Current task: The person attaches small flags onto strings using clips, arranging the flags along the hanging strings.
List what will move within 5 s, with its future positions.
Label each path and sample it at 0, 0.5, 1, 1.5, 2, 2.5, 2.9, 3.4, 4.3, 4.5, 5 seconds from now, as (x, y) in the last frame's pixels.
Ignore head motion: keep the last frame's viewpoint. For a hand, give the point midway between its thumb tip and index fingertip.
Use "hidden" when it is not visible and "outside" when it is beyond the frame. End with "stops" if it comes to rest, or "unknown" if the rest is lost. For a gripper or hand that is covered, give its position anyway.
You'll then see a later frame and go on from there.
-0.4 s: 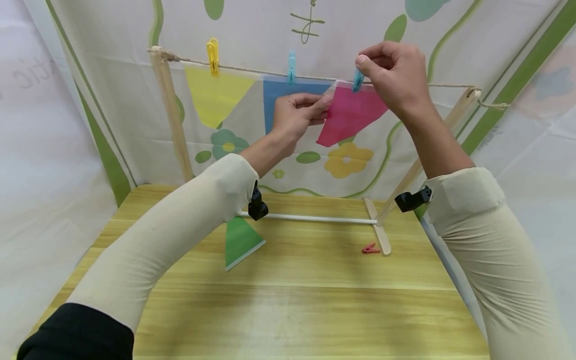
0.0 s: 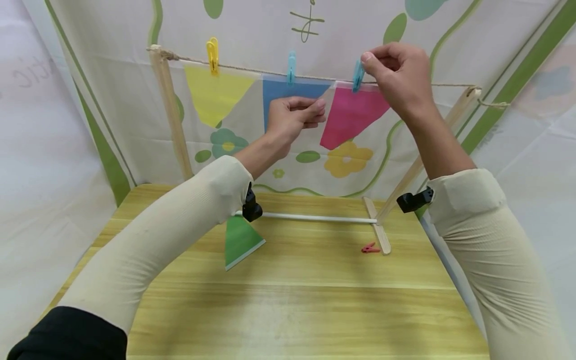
left hand: (324, 99) (320, 105) (315, 113) (311, 119) (302, 127) (300, 138) (298, 142) (290, 145) (287, 149) (285, 151) (279, 161)
right hand: (366, 55) (377, 51) (382, 62) (380, 79) (375, 98) (371, 112) (372, 117) (371, 122) (371, 132) (372, 138) (372, 151)

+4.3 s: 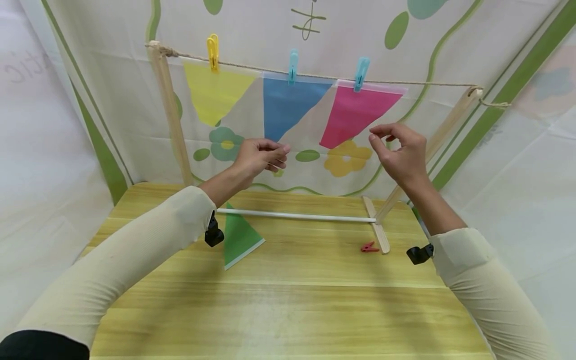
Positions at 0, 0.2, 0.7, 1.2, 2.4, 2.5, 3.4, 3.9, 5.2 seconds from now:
left hand: (287, 148) (285, 150) (279, 160) (270, 167) (260, 185) (260, 187) (261, 204) (258, 214) (249, 242)
right hand: (373, 132) (373, 137) (372, 150) (370, 161) (371, 185) (370, 186) (363, 202) (365, 212) (370, 244)

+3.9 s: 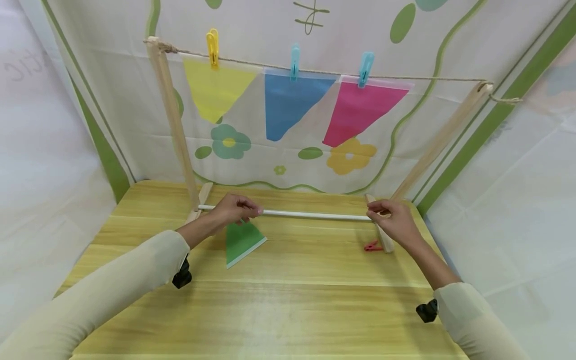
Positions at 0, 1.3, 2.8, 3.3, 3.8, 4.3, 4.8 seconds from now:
green triangular flag: (242, 237) (242, 237) (242, 234) (243, 231) (252, 228) (256, 226) (261, 226)
red clothespin: (373, 247) (373, 247) (367, 242) (366, 238) (364, 234) (363, 228) (361, 221)
left hand: (260, 213) (251, 241) (244, 255) (243, 251) (244, 243) (240, 238) (250, 224)
right hand: (369, 211) (374, 244) (370, 245) (368, 240) (367, 236) (366, 230) (364, 223)

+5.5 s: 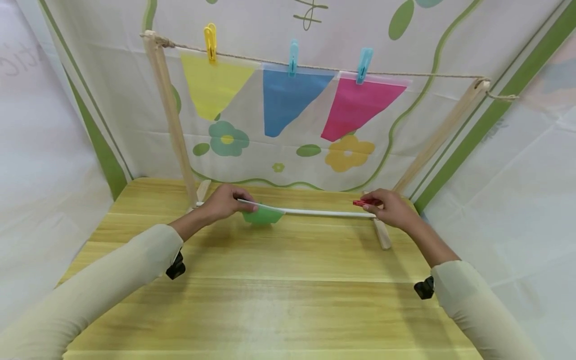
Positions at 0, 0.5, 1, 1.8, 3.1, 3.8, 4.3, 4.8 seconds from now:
green triangular flag: (262, 214) (265, 207) (271, 199) (278, 193) (290, 184) (296, 182) (302, 177) (305, 172)
red clothespin: (362, 203) (359, 198) (359, 195) (362, 192) (362, 178) (367, 171) (367, 163) (369, 154)
left hand: (255, 208) (257, 198) (261, 187) (268, 175) (280, 165) (284, 163) (289, 157) (292, 151)
right hand: (364, 204) (363, 197) (364, 190) (365, 183) (367, 171) (372, 162) (375, 154) (377, 143)

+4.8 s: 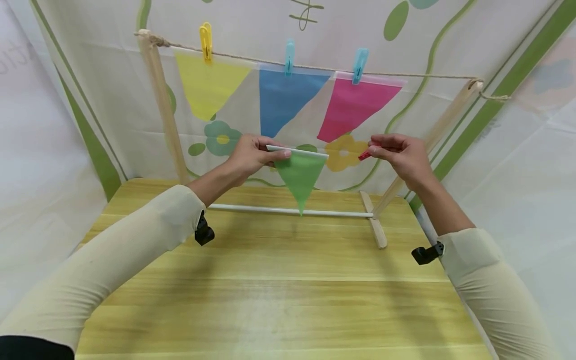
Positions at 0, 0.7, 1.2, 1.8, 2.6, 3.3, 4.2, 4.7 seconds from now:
green triangular flag: (301, 172) (311, 165) (321, 164) (327, 161) (335, 155) (340, 156) (357, 153) (367, 148)
red clothespin: (365, 154) (371, 142) (377, 137) (383, 129) (385, 118) (395, 113) (405, 100) (408, 93)
left hand: (289, 151) (300, 142) (311, 139) (322, 135) (326, 130) (333, 128) (346, 122) (355, 122)
right hand: (373, 144) (378, 132) (385, 126) (391, 117) (395, 105) (405, 98) (417, 84) (421, 77)

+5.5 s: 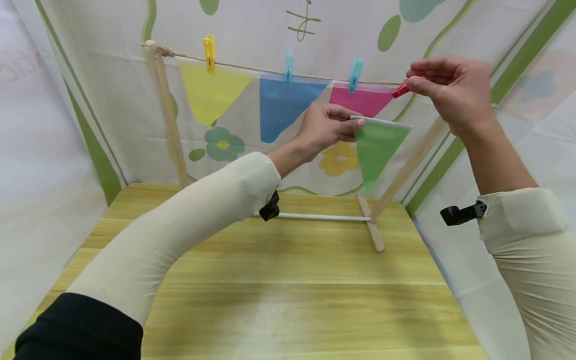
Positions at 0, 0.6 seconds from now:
left hand: (365, 119) (375, 110)

